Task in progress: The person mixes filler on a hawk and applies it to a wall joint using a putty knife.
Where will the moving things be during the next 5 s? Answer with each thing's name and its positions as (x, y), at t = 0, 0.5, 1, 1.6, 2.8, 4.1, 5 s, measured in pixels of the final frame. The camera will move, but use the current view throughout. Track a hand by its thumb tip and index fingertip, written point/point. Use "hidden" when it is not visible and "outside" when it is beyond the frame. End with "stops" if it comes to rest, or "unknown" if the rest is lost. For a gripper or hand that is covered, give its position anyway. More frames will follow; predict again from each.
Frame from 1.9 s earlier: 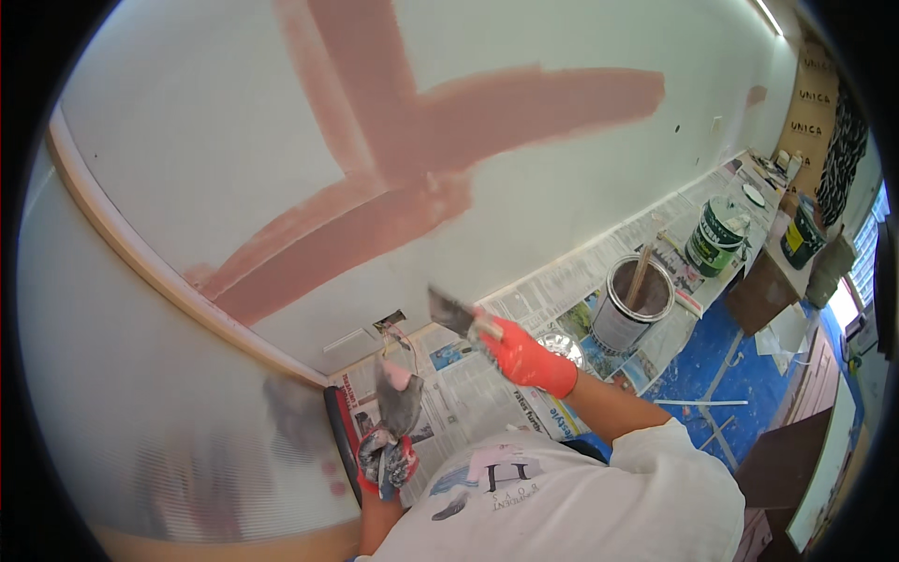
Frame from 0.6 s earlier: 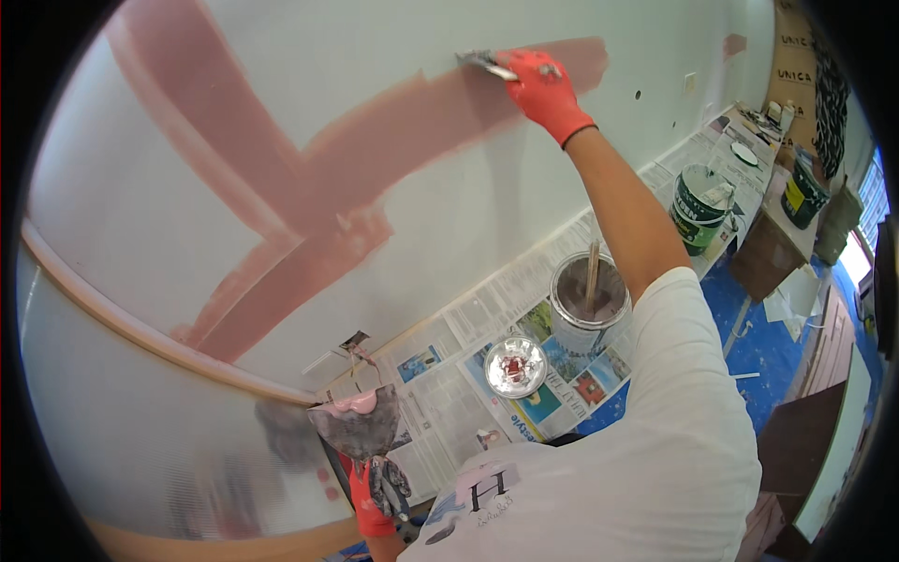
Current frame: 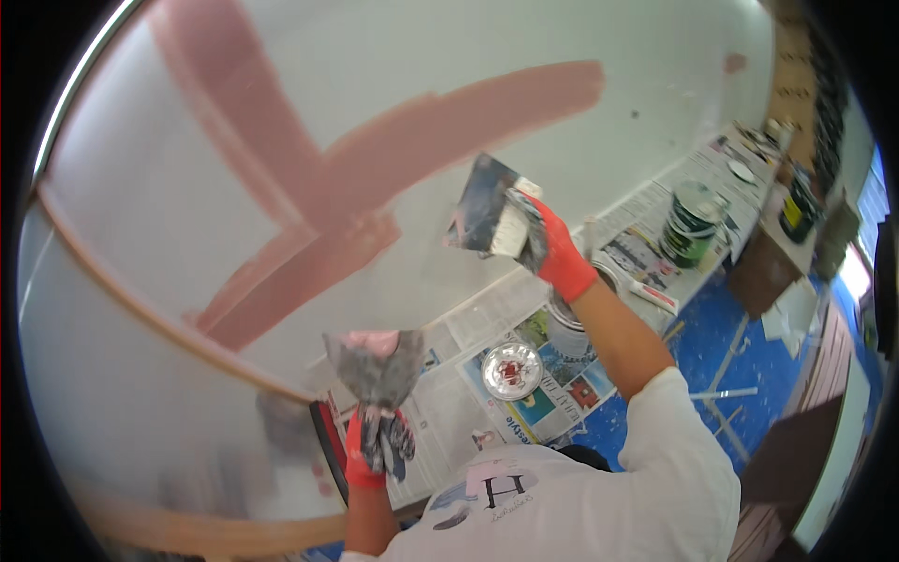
wide putty knife with blue handle: (377, 370) (384, 319) (500, 393) (415, 337) (400, 357) (312, 425) (337, 406)
rectangular metal scraper with white grip: (490, 208) (442, 358) (484, 312) (514, 233) (462, 311) (335, 401) (444, 406)
left hand: (363, 411)/(383, 419) (351, 374)/(370, 381) (451, 416)/(466, 422) (385, 370)/(400, 385) (387, 405)/(409, 392) (345, 481)/(332, 461) (314, 463)/(335, 456)
right hand: (508, 208)/(503, 189) (472, 371)/(444, 345) (478, 299)/(481, 317) (526, 234)/(534, 226) (506, 339)/(492, 320) (339, 396)/(338, 382) (480, 403)/(448, 397)

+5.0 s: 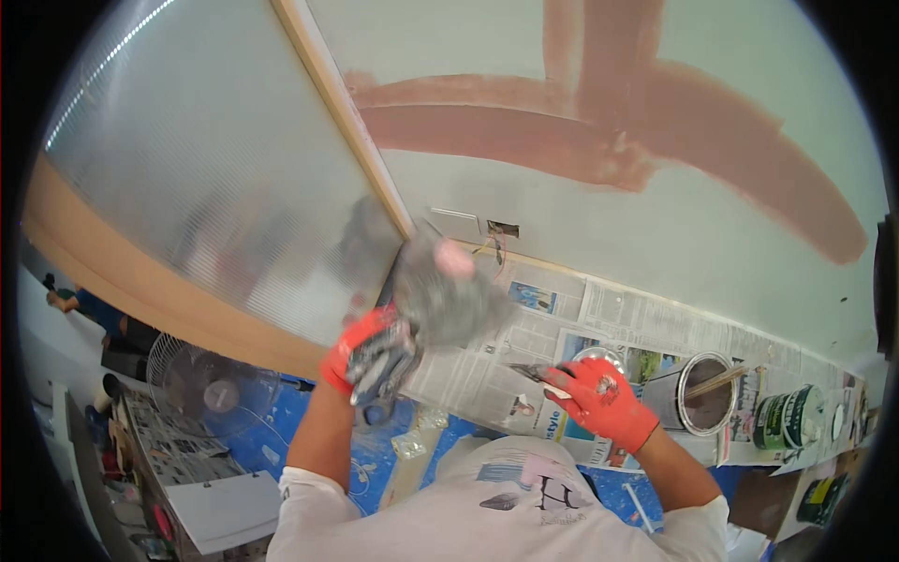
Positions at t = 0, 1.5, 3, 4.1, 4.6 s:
wide putty knife with blue handle: (447, 295) (382, 127) (484, 124) (354, 143) (361, 140)
rectangular metal scraper with white grip: (535, 374) (591, 387) (604, 385) (568, 379) (580, 385)
left hand: (374, 331)/(400, 339) (410, 135)/(403, 141) (511, 139)/(491, 154) (360, 156)/(360, 152) (376, 153)/(376, 150)
right hand: (563, 398)/(547, 371) (607, 412)/(604, 393) (619, 420)/(611, 395) (585, 409)/(583, 379) (596, 415)/(597, 385)

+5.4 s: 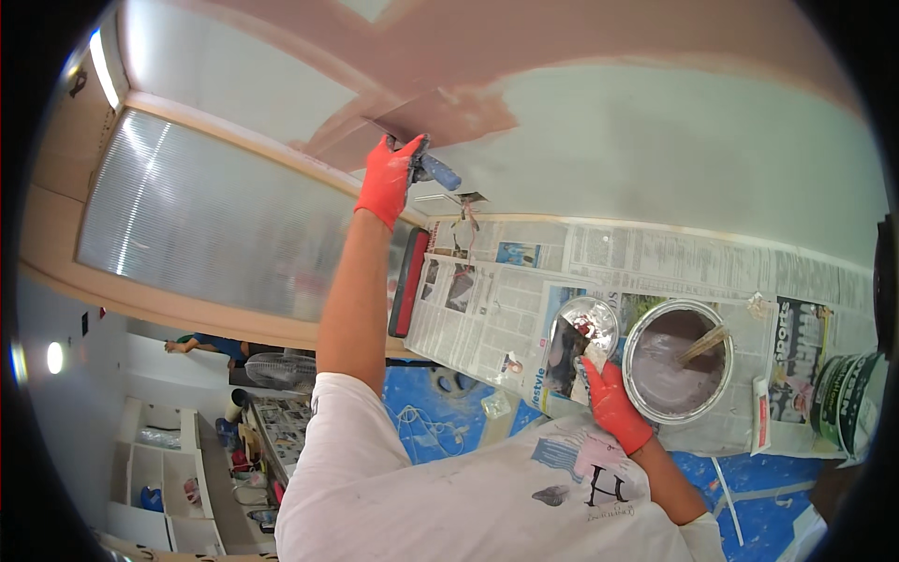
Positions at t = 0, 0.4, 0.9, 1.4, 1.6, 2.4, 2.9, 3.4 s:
wide putty knife with blue handle: (398, 139) (437, 107) (514, 149) (501, 329) (465, 304) (304, 161) (344, 142) (418, 92)
rectangular metal scraper with white grip: (575, 351) (571, 355) (575, 346) (550, 317) (536, 316) (545, 324) (559, 329) (578, 331)
left hand: (424, 137)/(419, 131) (477, 113)/(472, 113) (547, 195)/(516, 158) (469, 373)/(481, 343) (440, 327)/(438, 296) (315, 165)/(321, 165) (360, 157)/(360, 150) (453, 146)/(428, 115)
right hand: (595, 386)/(584, 357) (593, 382)/(581, 355) (590, 382)/(578, 354) (543, 364)/(554, 324) (549, 339)/(550, 307) (557, 354)/(558, 321) (573, 362)/(573, 327) (591, 365)/(594, 329)

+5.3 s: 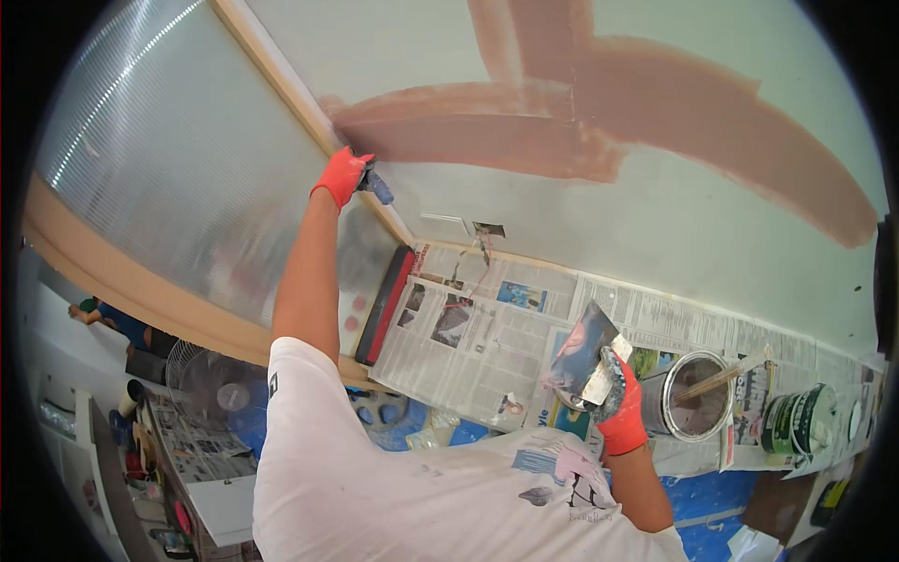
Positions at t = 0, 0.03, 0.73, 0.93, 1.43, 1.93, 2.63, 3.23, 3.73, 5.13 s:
wide putty knife with blue handle: (348, 145) (352, 144) (453, 130) (500, 131) (609, 148) (565, 354) (429, 302) (435, 305) (447, 314) (442, 337)
rectangular metal scraper with white grip: (587, 357) (589, 356) (595, 365) (598, 377) (613, 397) (653, 374) hidden hidden outside (436, 301)
left hand: (360, 160)/(362, 156) (362, 158)/(363, 154) (499, 159)/(471, 165) (550, 169)/(517, 171) (655, 198)/(633, 204) (513, 357)/(529, 346) (416, 308)/(436, 295) (416, 317)/(432, 306) (418, 325)/(433, 315) (400, 335)/(424, 337)
right hand: (601, 374)/(599, 356) (602, 373)/(600, 357) (601, 395)/(611, 365) (601, 413)/(614, 375) (614, 431)/(630, 396) (630, 420)/(643, 384) unknown

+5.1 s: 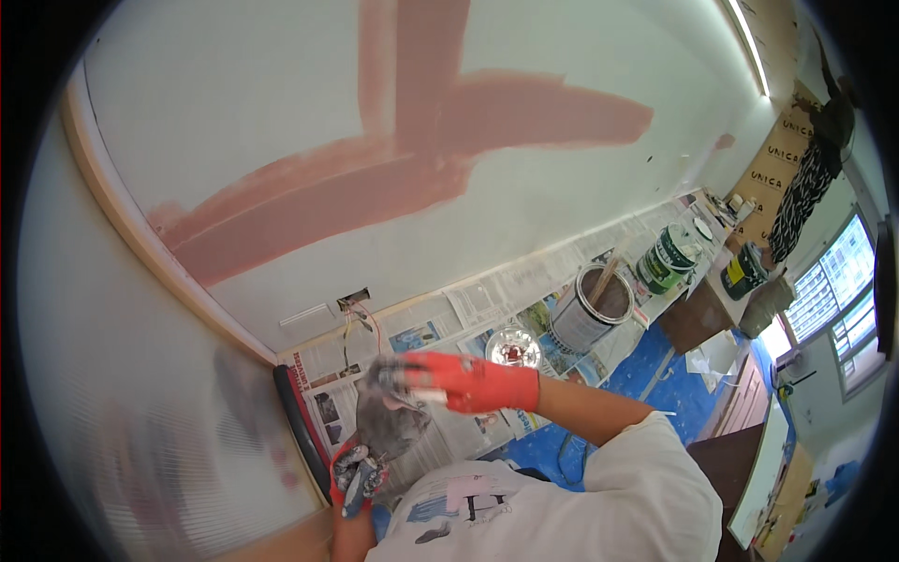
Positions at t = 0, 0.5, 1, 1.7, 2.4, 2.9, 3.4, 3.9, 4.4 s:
wide putty knife with blue handle: (389, 421) (336, 389) (388, 393) (390, 435) (373, 371) (434, 314) (449, 374) (471, 355) (479, 341)
rectangular metal scraper with white grip: (392, 379) (440, 353) (417, 371) (426, 395) (388, 323) (343, 401) (400, 399) (323, 355) (146, 266)
left hand: (354, 451)/(373, 435) (351, 432)/(330, 410) (390, 442)/(380, 412) (366, 471)/(362, 444) (392, 418)/(381, 394) (342, 422)/(310, 411) (378, 403)/(387, 385) (301, 387)/(308, 360) (145, 268)/(138, 268)
right hand: (434, 392)/(394, 384) (462, 357)/(449, 353) (435, 404)/(421, 375) (476, 411)/(431, 416) (418, 385)/(406, 363) (448, 387)/(439, 360) (500, 376)/(484, 363) (529, 371)/(507, 357) (517, 371)/(501, 348)

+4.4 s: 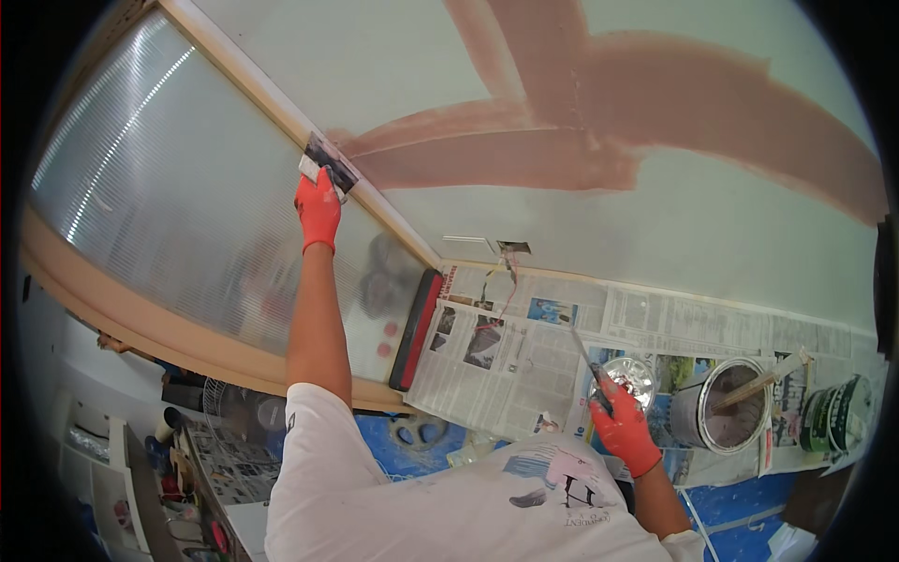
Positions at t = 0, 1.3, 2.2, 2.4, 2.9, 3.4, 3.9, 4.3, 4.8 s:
wide putty knife with blue handle: (584, 354) (581, 354) (469, 300) (499, 304) (494, 346) (432, 392) (412, 375) (425, 350) (457, 352)
rectangular metal scraper with white grip: (327, 166) (331, 151) (523, 327) (548, 332) (639, 342) (418, 421) (470, 356) (444, 334) (409, 198)
left hand: (324, 168)/(322, 165) (339, 157)/(337, 164) (493, 371)/(499, 330) (533, 368)/(538, 345) (484, 403)/(457, 368) (398, 411)/(415, 418) (383, 408)/(402, 399) (411, 389)/(421, 368) (464, 387)/(461, 379)
right hand: (594, 408)/(599, 376) (583, 409)/(595, 378) (561, 383)/(551, 357) (564, 405)/(566, 377) (671, 361)/(662, 347) (452, 456)/(414, 439) (504, 380)/(458, 368) (466, 354)/(447, 355) (436, 216)/(416, 214)

